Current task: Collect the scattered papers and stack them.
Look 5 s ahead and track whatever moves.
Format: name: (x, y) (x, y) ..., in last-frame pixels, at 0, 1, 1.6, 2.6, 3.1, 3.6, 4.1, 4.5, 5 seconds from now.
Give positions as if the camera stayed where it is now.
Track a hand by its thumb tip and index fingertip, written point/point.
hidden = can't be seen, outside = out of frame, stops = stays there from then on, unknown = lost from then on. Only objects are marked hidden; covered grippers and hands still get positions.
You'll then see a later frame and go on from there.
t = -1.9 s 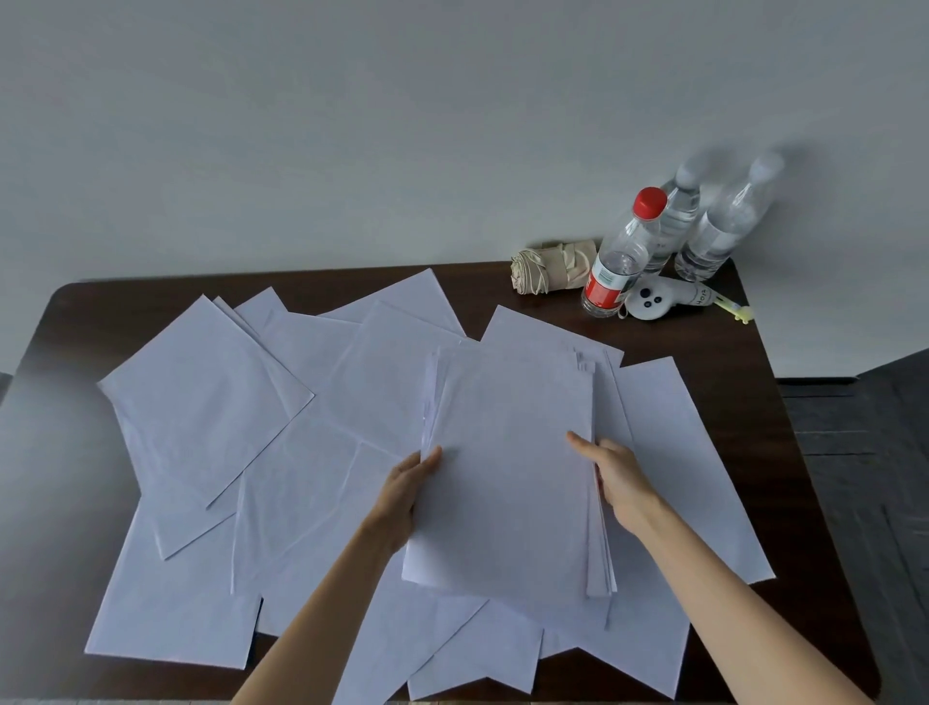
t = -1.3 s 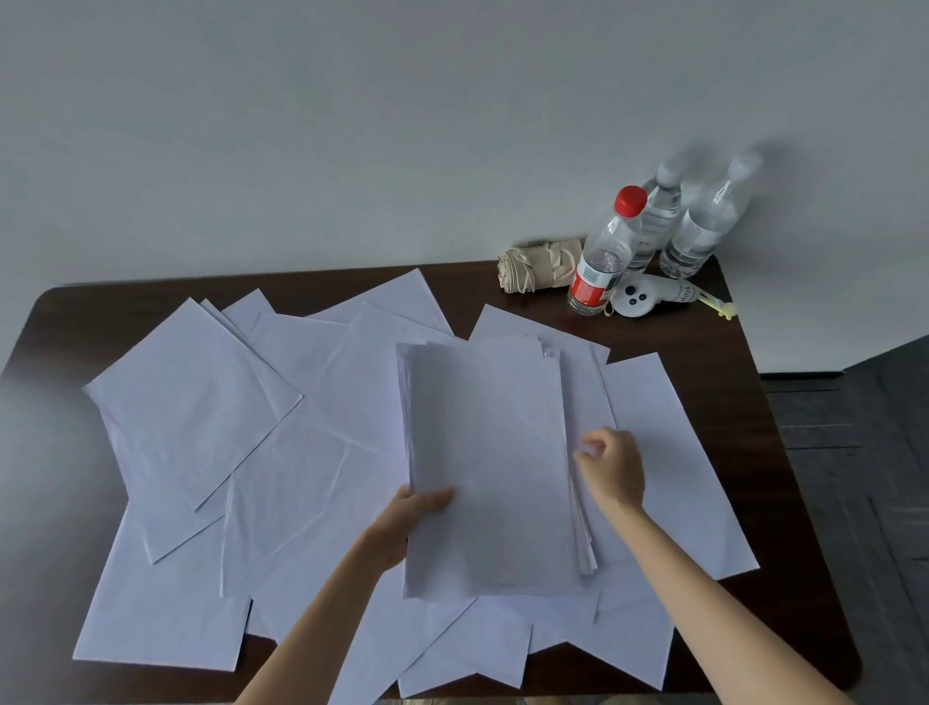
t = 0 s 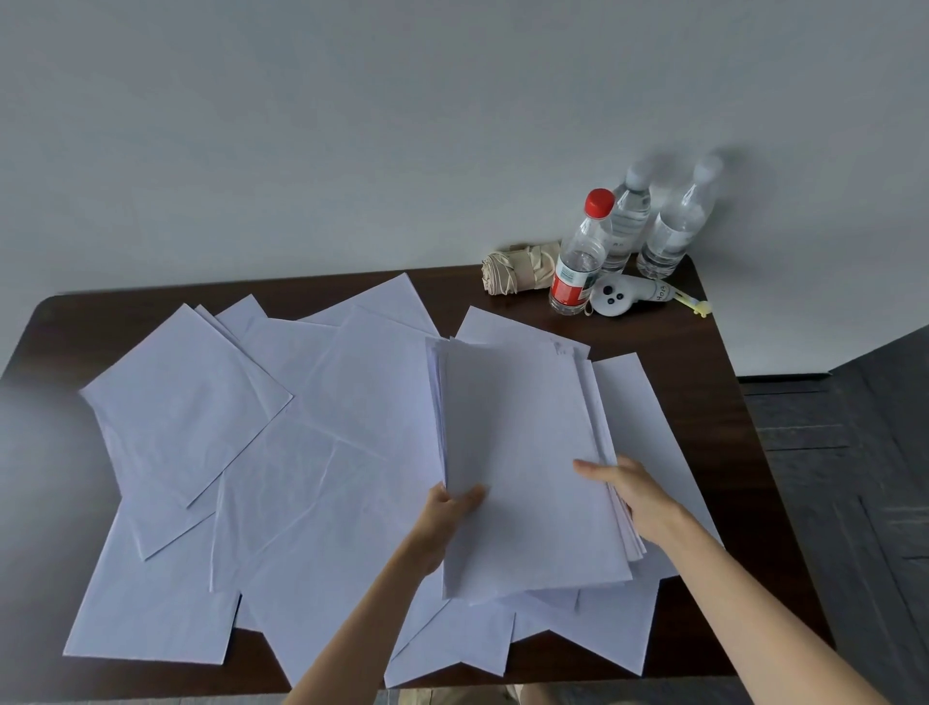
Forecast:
stack of white papers: (528, 468) (532, 458) (518, 444) (435, 455) (433, 453) (429, 444) (426, 447) (425, 449) (523, 458)
white paper sheet: (385, 400) (412, 427) (381, 431) hidden hidden hidden hidden hidden hidden
left hand: (491, 494)/(490, 491) (421, 454)/(396, 459) (328, 454)/(323, 447) (360, 407)/(382, 414) (387, 405)/(395, 400) (380, 379)/(395, 389) (367, 466)/(387, 480) (382, 488)/(391, 488) (480, 507)/(485, 502)
right hand: (568, 465)/(570, 459) (580, 471)/(579, 457) (568, 457)/(564, 447) (483, 456)/(485, 446) (490, 394)/(494, 407) (510, 389)/(511, 405) (524, 464)/(524, 466) (509, 465)/(510, 478) (574, 454)/(571, 445)

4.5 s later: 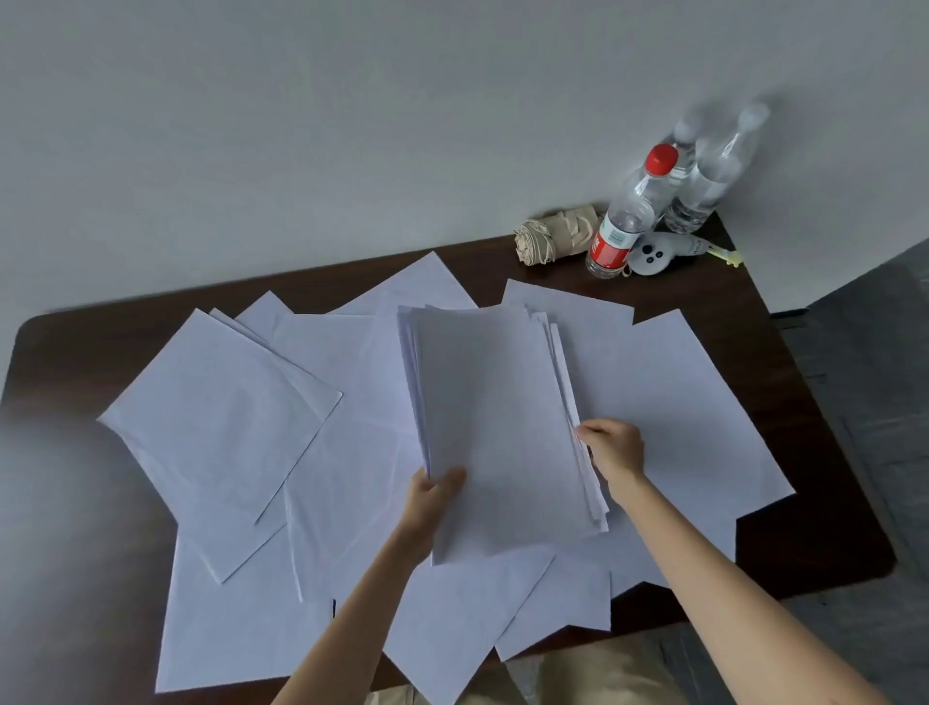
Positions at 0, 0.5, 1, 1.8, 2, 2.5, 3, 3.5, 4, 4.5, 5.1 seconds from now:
stack of white papers: (496, 429) (604, 425) (683, 437) (685, 433) (674, 444) (647, 491) (650, 496) (654, 503) (644, 509) (588, 493) (425, 393)
left hand: (471, 474)/(468, 472) (574, 478)/(571, 472) (648, 482)/(640, 493) (680, 492)/(648, 477) (644, 495)/(619, 481) (626, 548)/(605, 544) (623, 548)/(613, 553) (624, 534)/(616, 541) (613, 533)/(593, 518) (541, 501)/(526, 478) (375, 413)/(390, 414)
right hand: (580, 433)/(582, 445) (654, 414)/(645, 406) (729, 426)/(762, 431) (749, 429)/(728, 402) (743, 425)/(724, 402) (699, 426)/(700, 417) (677, 440)/(700, 411) (682, 450)/(706, 431) (694, 459)/(673, 429) (628, 449)/(587, 425) (466, 353)/(463, 341)

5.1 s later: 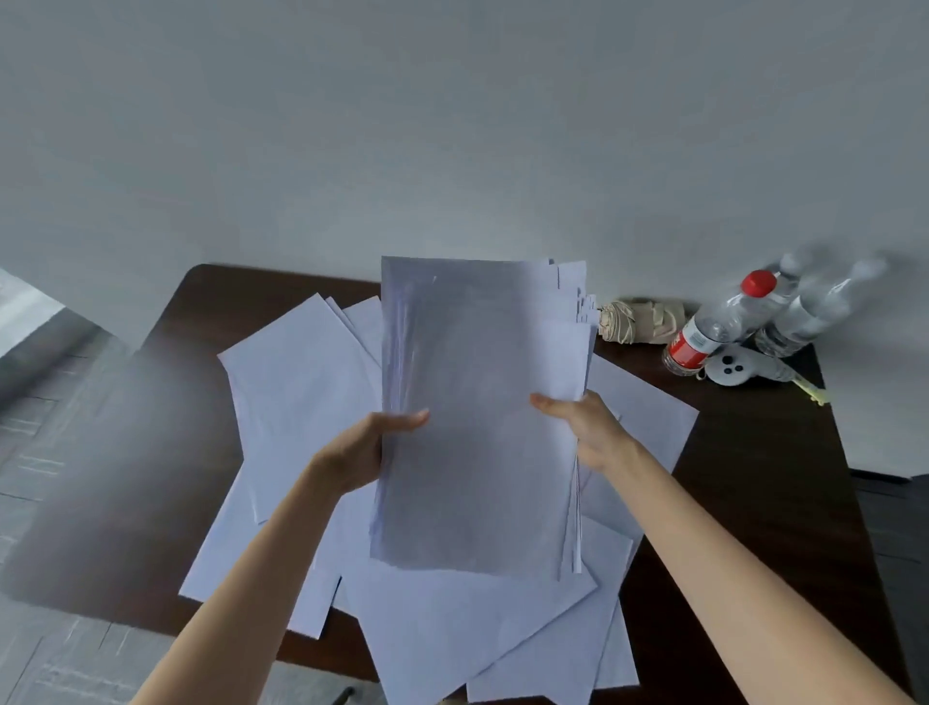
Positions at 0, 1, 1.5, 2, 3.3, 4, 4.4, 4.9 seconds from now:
stack of white papers: (482, 422) (429, 451) (432, 454) (425, 452) (484, 484) (540, 507) (562, 509) (509, 509)
white paper sheet: (457, 611) (457, 611) (457, 611) (457, 611) (457, 611) (418, 606) (422, 552) (407, 533)
left hand: (437, 423)/(447, 429) (397, 451)/(400, 451) (398, 455)/(399, 449) (389, 453)/(393, 449) (449, 489)/(439, 482) (428, 555)/(390, 501) (404, 501)/(397, 497) (405, 492)/(424, 506)
right hand: (527, 400)/(527, 389) (560, 505)/(550, 506) (560, 495)/(565, 499) (558, 494)/(564, 508) (533, 498)/(528, 482) (597, 531)/(592, 514) (614, 540)/(611, 520) (564, 537)/(560, 515)

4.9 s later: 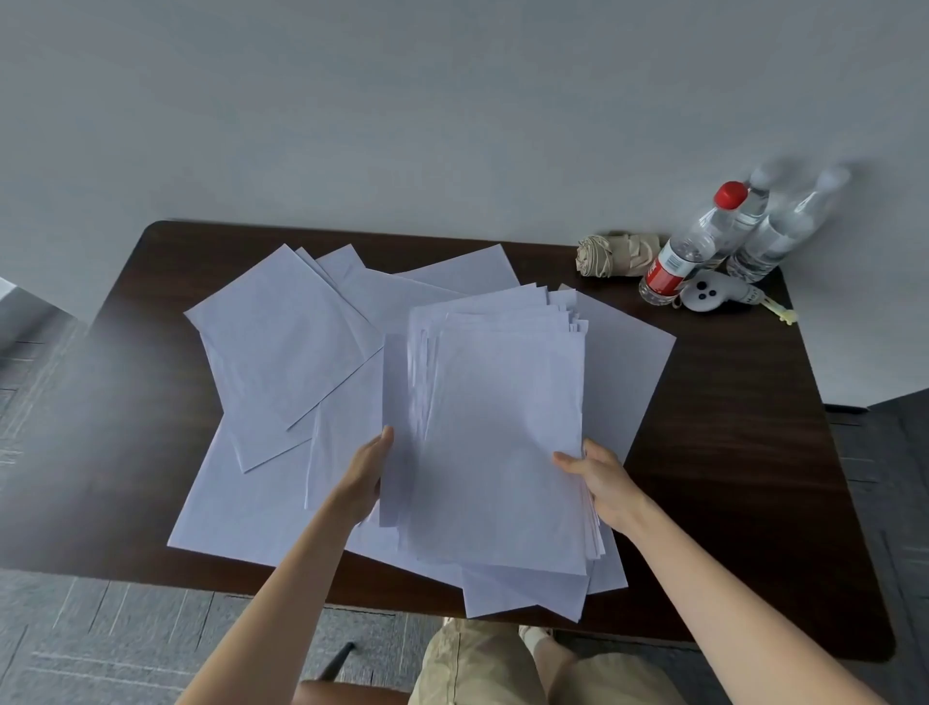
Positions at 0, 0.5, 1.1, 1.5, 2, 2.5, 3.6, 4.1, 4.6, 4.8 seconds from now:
stack of white papers: (496, 436) (471, 448) (473, 446) (471, 447) (469, 441) (422, 402) (515, 420) (567, 407) (579, 415) (577, 415)
white paper sheet: (544, 589) (544, 589) (544, 589) (544, 589) (576, 526) (564, 414) hidden hidden hidden hidden
white paper sheet: (348, 422) (348, 422) (348, 422) (348, 422) (348, 422) (348, 422) (348, 422) (348, 422) (405, 407) (406, 406)
left hand: (392, 427)/(412, 442) (431, 462)/(428, 454) (411, 427)/(436, 444) (438, 468)/(435, 450) (436, 463)/(430, 449) (390, 432)/(382, 419) (472, 439)/(467, 431) (434, 438)/(406, 444) (450, 444)/(425, 405) (428, 461)/(427, 409)
right hand: (552, 456)/(547, 437) (525, 455)/(520, 441) (544, 436)/(552, 459) (603, 446)/(610, 440) (579, 465)/(604, 462) (626, 427)/(629, 441) (574, 429)/(571, 408) (626, 422)/(620, 399) (638, 431)/(633, 408) (637, 435)/(633, 412)

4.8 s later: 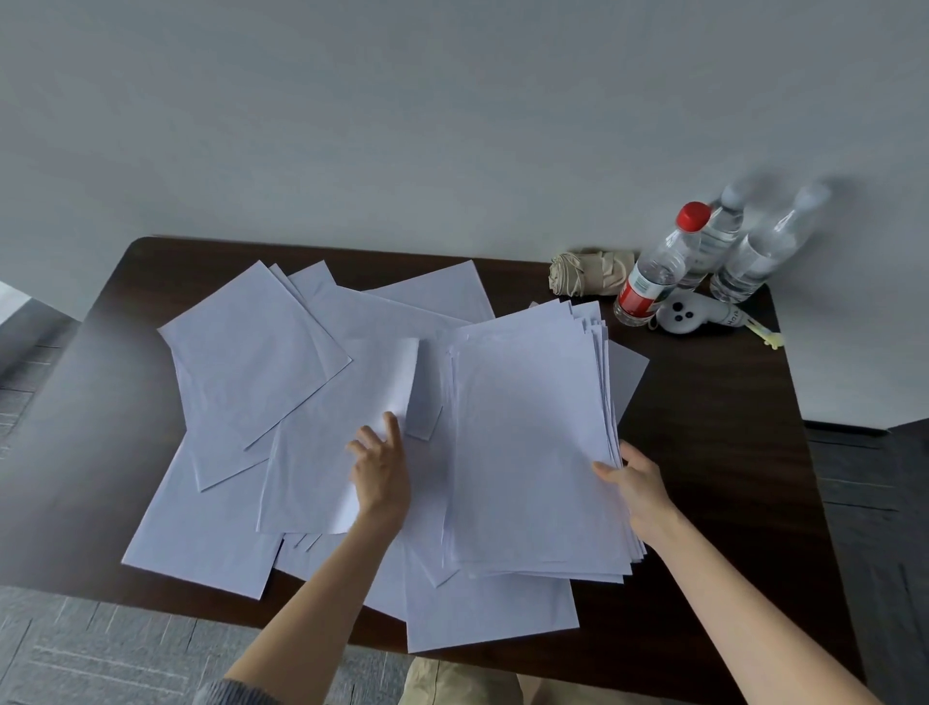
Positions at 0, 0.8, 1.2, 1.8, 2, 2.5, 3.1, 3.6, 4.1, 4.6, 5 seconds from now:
stack of white papers: (534, 443) (553, 476) (533, 461) (472, 405) (404, 385) (253, 360) (247, 351) (219, 357) (224, 388) stops
white paper sheet: (341, 436) (491, 433) (526, 448) hidden hidden hidden hidden hidden hidden hidden hidden
white paper sheet: (251, 352) (251, 352) (251, 352) (251, 352) (251, 352) (251, 352) (227, 363) (217, 335) hidden hidden hidden
white paper sheet: (219, 456) (219, 456) (219, 456) (219, 456) (219, 456) (219, 456) (219, 456) (216, 481) hidden hidden hidden
left hand: (380, 487)/(382, 432) (432, 435)/(441, 431) (451, 462)/(453, 473) (402, 415)/(405, 417) (333, 411)/(341, 405) (203, 386)/(204, 385) (210, 366)/(207, 382) (181, 369)/(182, 357) (181, 401)/(171, 417) (186, 388)/(185, 400) (187, 385)/(207, 388)
right hand: (595, 467)/(592, 443) (603, 449)/(586, 454) (578, 466)/(579, 445) (532, 421)/(531, 398) (463, 401)/(462, 373) (301, 350)/(310, 333) (295, 334)/(308, 328) (269, 350)/(283, 337) (280, 387)/(287, 381) (285, 390)/(293, 379) (283, 390)/(297, 387)

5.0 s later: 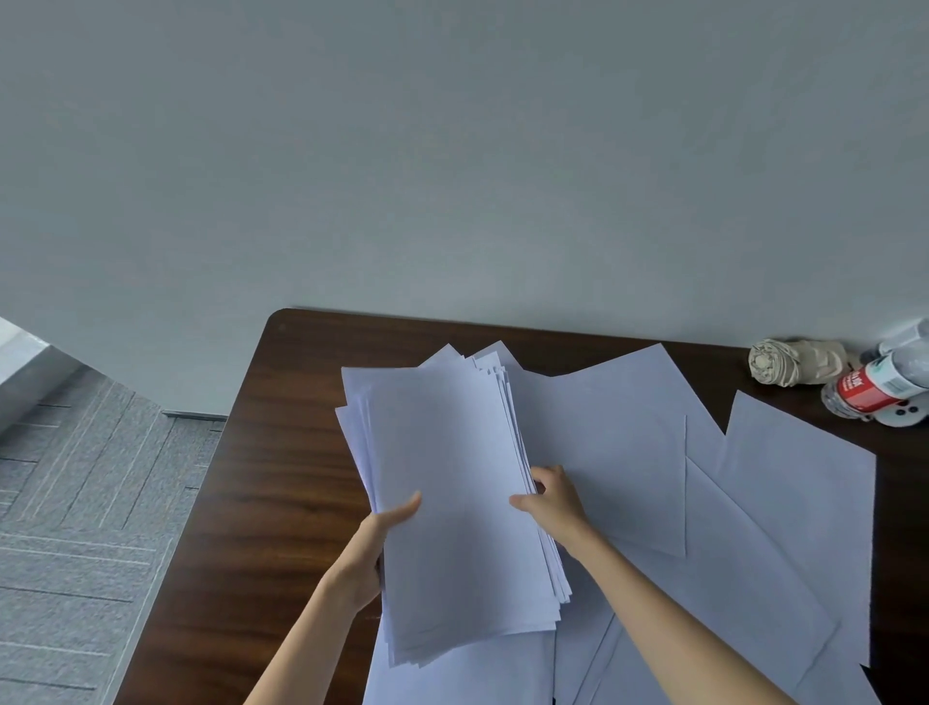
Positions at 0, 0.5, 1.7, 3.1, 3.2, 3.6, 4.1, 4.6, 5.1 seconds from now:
stack of white papers: (453, 506) (454, 483) (517, 465) (598, 488) (593, 487) (576, 525) (576, 512) (582, 501) (581, 496)
white paper sheet: (464, 677) (464, 677) (464, 677) (464, 677) (464, 677) (455, 631) (432, 544) (443, 486) (448, 474)
left hand: (424, 505)/(433, 504) (411, 479)/(413, 472) (477, 462)/(480, 455) (533, 478)/(523, 489) (496, 477)/(496, 489) (443, 594)/(369, 592) (410, 518)/(397, 513) (425, 480)/(380, 483) (413, 478)/(395, 474)
right hand: (512, 501)/(535, 499) (542, 481)/(553, 475) (612, 431)/(623, 391) (658, 511)/(649, 484) (659, 513)/(650, 488) (641, 555)/(634, 523) (642, 546)/(640, 514) (644, 530)/(642, 504) (642, 524)/(639, 499)

